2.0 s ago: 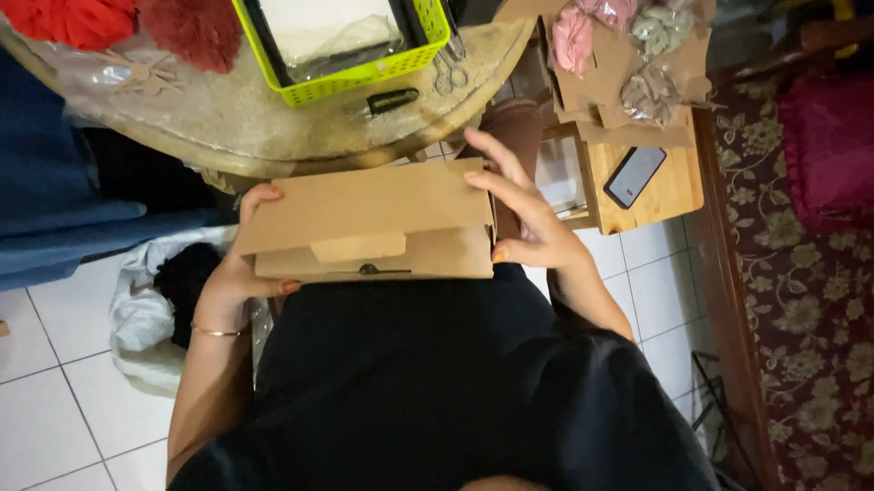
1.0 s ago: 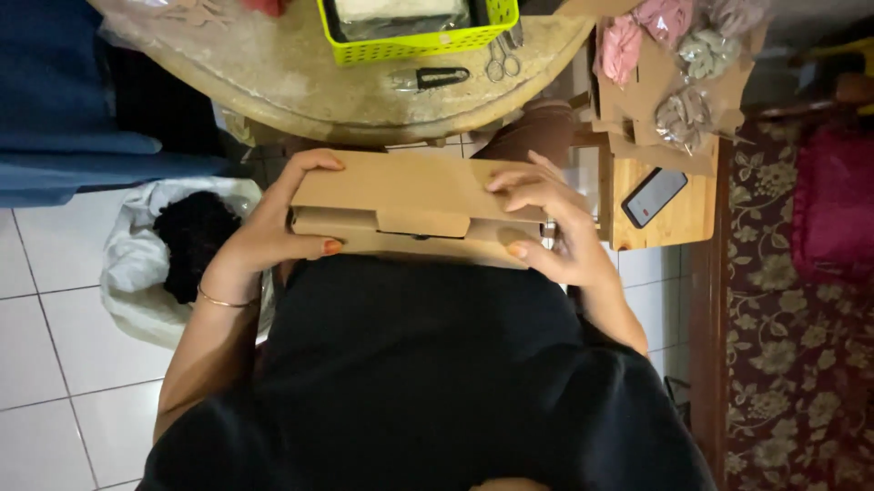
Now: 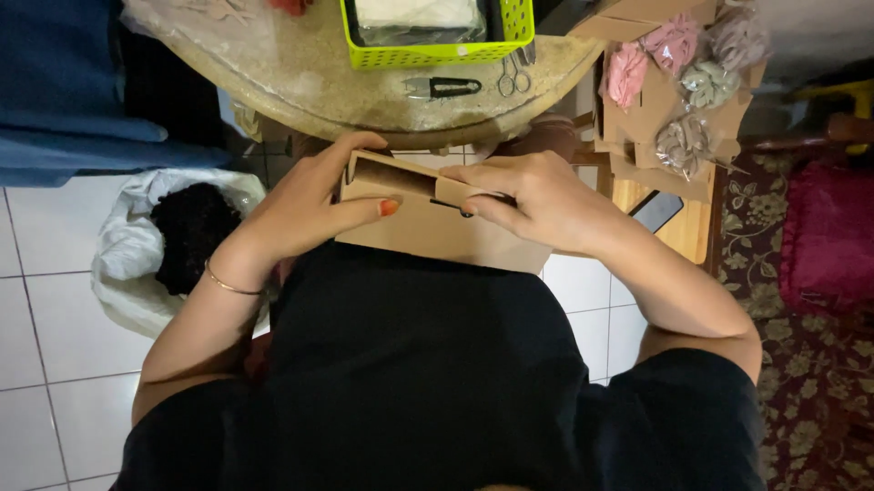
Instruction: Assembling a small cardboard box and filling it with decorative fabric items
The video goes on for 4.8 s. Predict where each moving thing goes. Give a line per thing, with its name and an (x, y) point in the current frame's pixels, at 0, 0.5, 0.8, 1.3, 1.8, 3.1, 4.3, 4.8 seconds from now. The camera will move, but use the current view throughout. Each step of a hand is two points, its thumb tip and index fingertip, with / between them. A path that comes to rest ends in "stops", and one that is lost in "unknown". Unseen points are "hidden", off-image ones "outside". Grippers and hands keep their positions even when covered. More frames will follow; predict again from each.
left hand: (394, 214)/(389, 145) (397, 222)/(386, 156) (402, 239)/(390, 161) (403, 252)/(388, 155) (403, 261)/(389, 140) (425, 211)/(431, 211) (424, 218)/(437, 214) (412, 221)/(383, 128)
right hand: (466, 202)/(446, 181) (464, 204)/(447, 183) (459, 220)/(446, 193) (457, 210)/(449, 184) (459, 200)/(450, 183) (451, 211)/(451, 195) (438, 217)/(436, 196) (481, 200)/(466, 176)

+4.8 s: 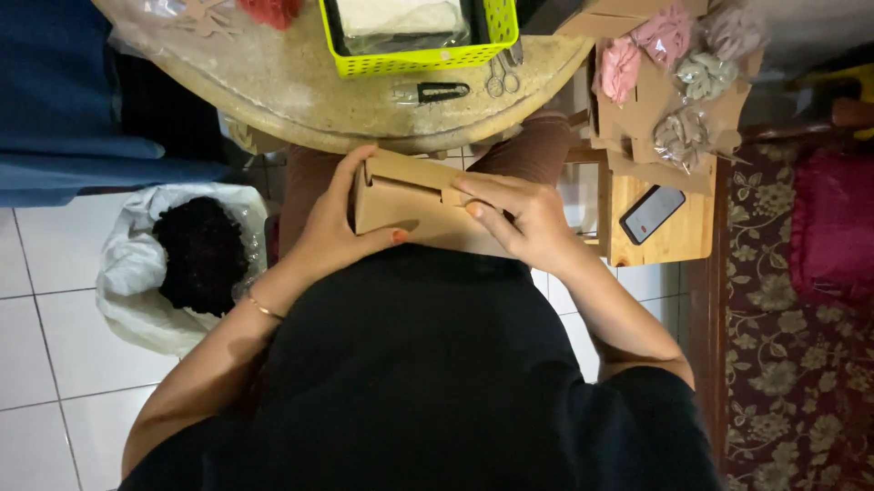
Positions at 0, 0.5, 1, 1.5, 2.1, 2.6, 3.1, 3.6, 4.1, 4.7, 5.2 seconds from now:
brown cardboard box: (437, 205) (413, 149) (409, 136) outside outside outside outside outside outside outside outside
left hand: (405, 230)/(373, 140) (386, 90)/(427, 9) (403, 116)/outside outside outside outside outside outside outside (353, 195)/(368, 182) (288, 173)/(290, 175)
right hand: (472, 207)/(457, 183) (461, 173)/(440, 73) (469, 174)/(454, 74) outside outside outside outside outside outside outside outside

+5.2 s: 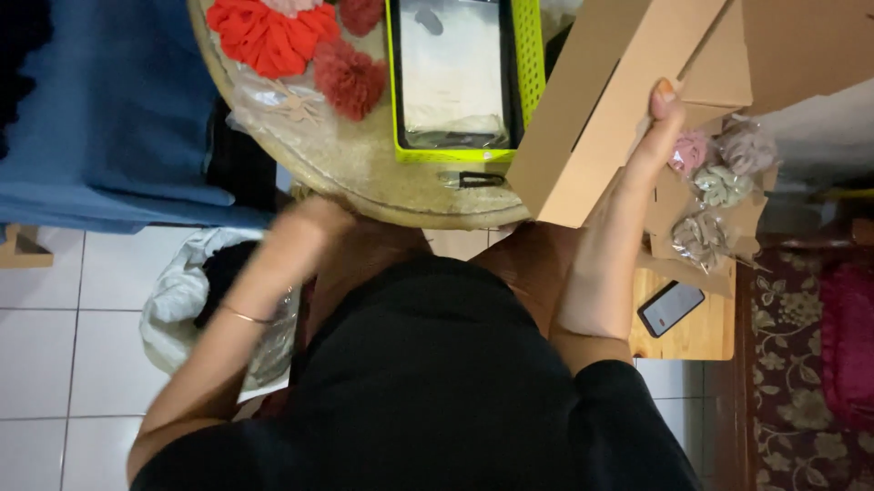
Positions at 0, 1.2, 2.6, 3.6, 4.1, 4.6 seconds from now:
brown cardboard box: (610, 98) (498, 71) (460, 15) (504, 60) (461, 79) (476, 91)
left hand: (342, 229)/(343, 230) (501, 64)/(512, 28) outside (438, 95)/outside (395, 99)/(357, 19) (386, 122)/(334, 10)
right hand: (654, 93)/(644, 98) (490, 94)/outside (490, 155)/(582, 61) (595, 109)/(654, 57) (562, 133)/(597, 68) (556, 126)/(648, 38)

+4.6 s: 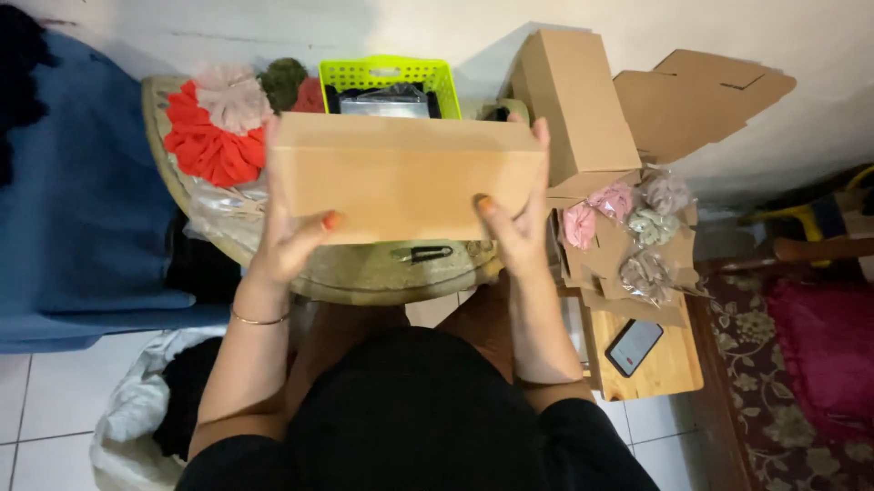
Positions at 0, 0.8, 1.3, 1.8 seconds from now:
brown cardboard box: (407, 177) (412, 163) (501, 165) (620, 108)
left hand: (330, 213)/(275, 127) (357, 185)/(319, 119) (376, 114)/(393, 80) (421, 210)/(431, 188)
right hand: (482, 198)/(543, 121) (466, 221)/(543, 142) (536, 286)/(583, 222) (592, 167)/(653, 133)

